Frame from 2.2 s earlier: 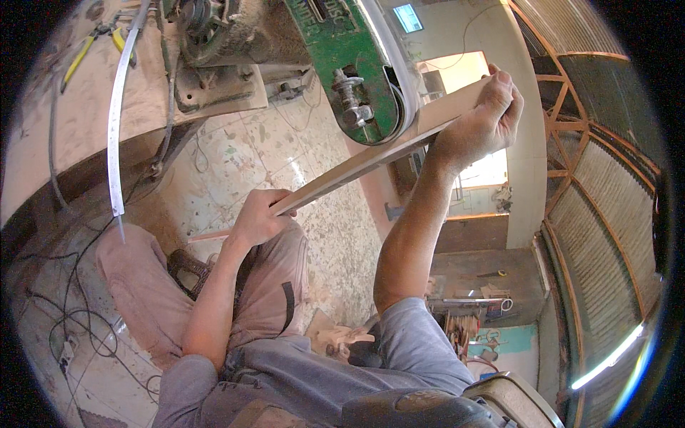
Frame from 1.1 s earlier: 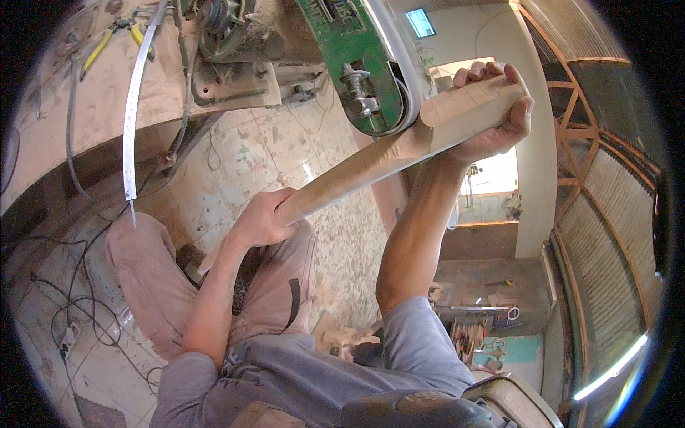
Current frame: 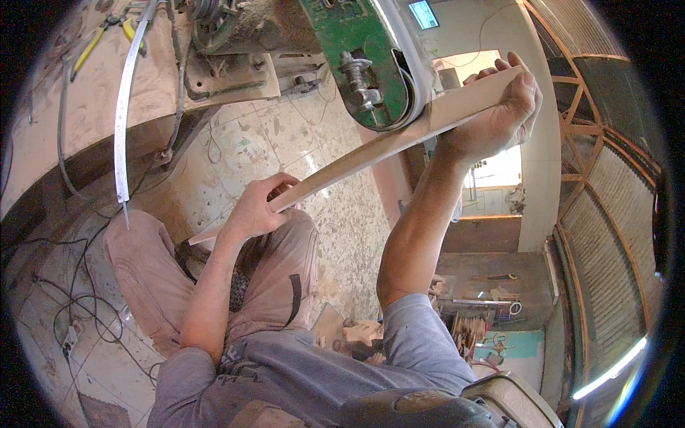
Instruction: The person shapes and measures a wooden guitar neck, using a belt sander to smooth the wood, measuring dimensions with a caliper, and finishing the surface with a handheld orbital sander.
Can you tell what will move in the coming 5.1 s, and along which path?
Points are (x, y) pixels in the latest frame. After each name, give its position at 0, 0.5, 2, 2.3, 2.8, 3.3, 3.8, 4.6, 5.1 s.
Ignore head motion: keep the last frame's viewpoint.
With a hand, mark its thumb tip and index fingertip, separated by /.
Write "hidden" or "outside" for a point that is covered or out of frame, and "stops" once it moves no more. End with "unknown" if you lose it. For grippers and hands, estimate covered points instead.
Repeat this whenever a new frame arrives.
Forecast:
wooden guitar neck: (342, 168) (344, 173) (349, 177) (345, 171) (365, 170) (388, 227) (67, 301) (45, 314) (71, 326)
steel vernier caliper: (123, 98) (123, 98) (123, 98) (123, 98) (123, 98) (123, 98) (123, 98) (137, 75) (167, 60)
left hand: (291, 212)/(297, 186) (298, 216)/(298, 189) (292, 227)/(294, 202) (293, 212)/(294, 187) (305, 193)/(304, 174) (272, 245)/(295, 215) unknown
right hand: (528, 81)/(516, 63) (515, 69)/(505, 61) (549, 129)/(531, 74) (531, 95)/(518, 56) (530, 124)/(519, 100) (481, 211)/(467, 185) (326, 221)/(301, 195) (126, 99)/(113, 116) (173, 170)/(164, 178)

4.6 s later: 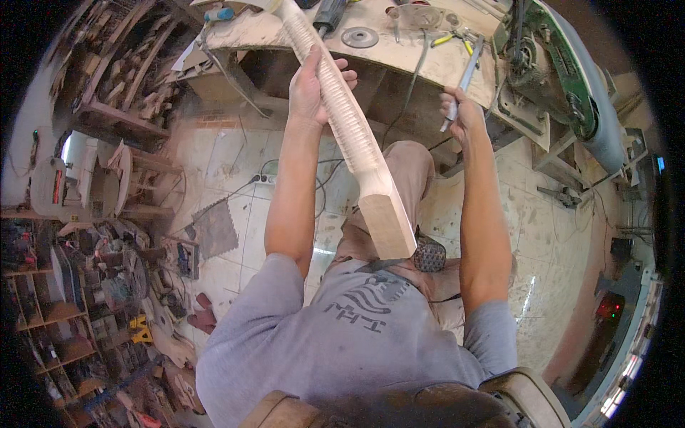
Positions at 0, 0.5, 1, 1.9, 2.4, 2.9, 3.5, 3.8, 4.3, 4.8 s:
wooden guitar neck: (338, 107) (352, 122) (390, 132) (401, 137) (392, 116) (265, 143) (297, 187) (298, 186) (298, 185) (306, 194)
steel vernier caliper: (467, 75) (492, 65) (480, 174) (437, 224) (469, 221) (405, 236) (371, 202) (371, 196) (374, 191) (384, 182)
left hand: (307, 52)/(328, 61) (333, 45)/(365, 62) (383, 53)/(412, 79) (388, 53)/(419, 82) (376, 25)/(404, 49) (231, 94)/(255, 101) (277, 165)/(292, 168) (283, 164)/(294, 165) (282, 167)/(295, 168) (280, 173)/(295, 175)
right hand: (452, 87)/(439, 91) (469, 129)/(460, 133) (479, 186)/(489, 171) (455, 221)/(445, 191) (453, 207)/(463, 174) (365, 234)/(349, 199) (344, 220)/(333, 191) (343, 214)/(334, 188) (346, 212)/(335, 184) (350, 196)/(345, 170)

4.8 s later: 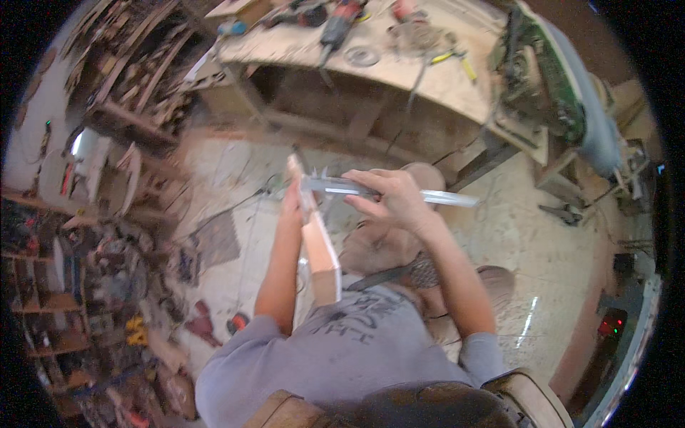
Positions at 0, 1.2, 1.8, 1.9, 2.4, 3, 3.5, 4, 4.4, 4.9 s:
wooden guitar neck: (307, 205) (296, 220) (304, 177) (302, 178) (299, 172) (315, 154) (305, 167) (233, 210) (145, 305) (108, 326)
steel vernier caliper: (380, 193) (452, 86) stops
left hand: (283, 183)/(298, 187) (257, 193)/(272, 191) (256, 154)/(276, 154) (254, 152)/(272, 152) (245, 142)/(260, 142) (287, 118)/(297, 122) (290, 133)/(293, 149) (183, 191)/(193, 196) (121, 297)/(131, 301) (94, 314)/(103, 314)
right hand: (347, 205)/(343, 180) (473, 111)/(476, 101) (502, 263)/(499, 255) (498, 260)/(495, 252) (496, 265)/(495, 256) (492, 242)/(490, 236) (499, 253)/(492, 252) (489, 306)/(485, 308) (471, 232)/(472, 231) (398, 227)/(406, 232)

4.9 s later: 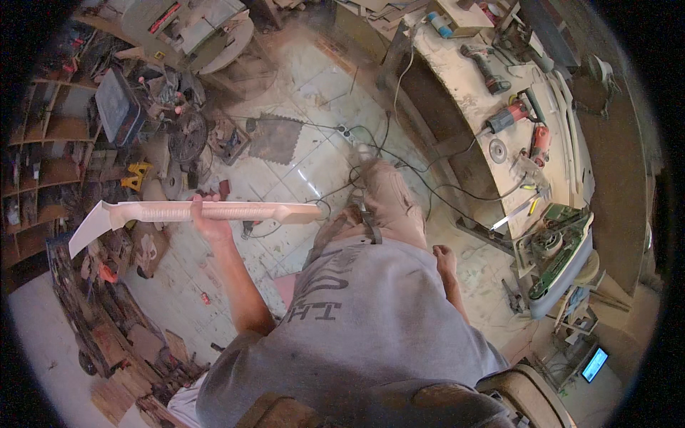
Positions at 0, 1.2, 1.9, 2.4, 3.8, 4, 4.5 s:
wooden guitar neck: (203, 211) (364, 51) (397, 47) (387, 43) (377, 18) (383, 27) (405, 75)
left hand: (195, 197)/(195, 194) (363, 41)/(362, 36) (406, 44)/(410, 43) (397, 51)/(404, 50) (388, 43)/(397, 60) (355, 66)/(370, 49) (325, 105)/(323, 90)
right hand: (435, 246)/(435, 249) (410, 264)/(409, 266) (351, 264)/(345, 265) (319, 239)/(317, 239) (377, 127)/(409, 110) (404, 124)/(421, 106) (421, 98)/(427, 86)

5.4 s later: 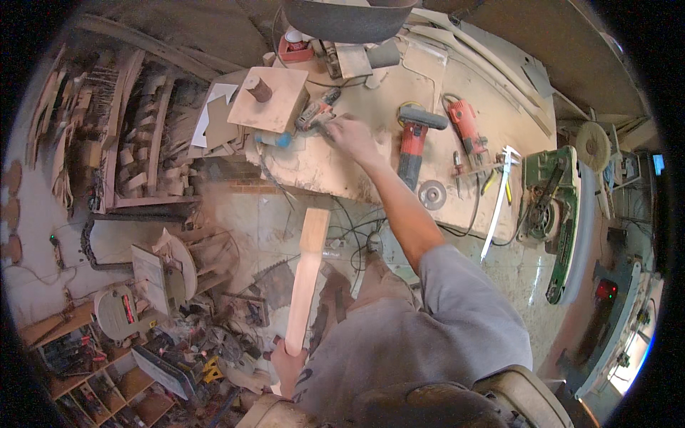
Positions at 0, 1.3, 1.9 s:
wooden guitar neck: (303, 300) (385, 183) (358, 222)
black cordless drill: (318, 111) (332, 127) (332, 127)
red and black handheld orbital sander: (413, 144) (445, 278) (398, 293)
left hand: (304, 351)/(291, 344) (371, 201)/(362, 181) (388, 331)/(387, 315)
right hand: (334, 129)/(342, 123) (440, 277)/(440, 265) (431, 292)/(409, 271)

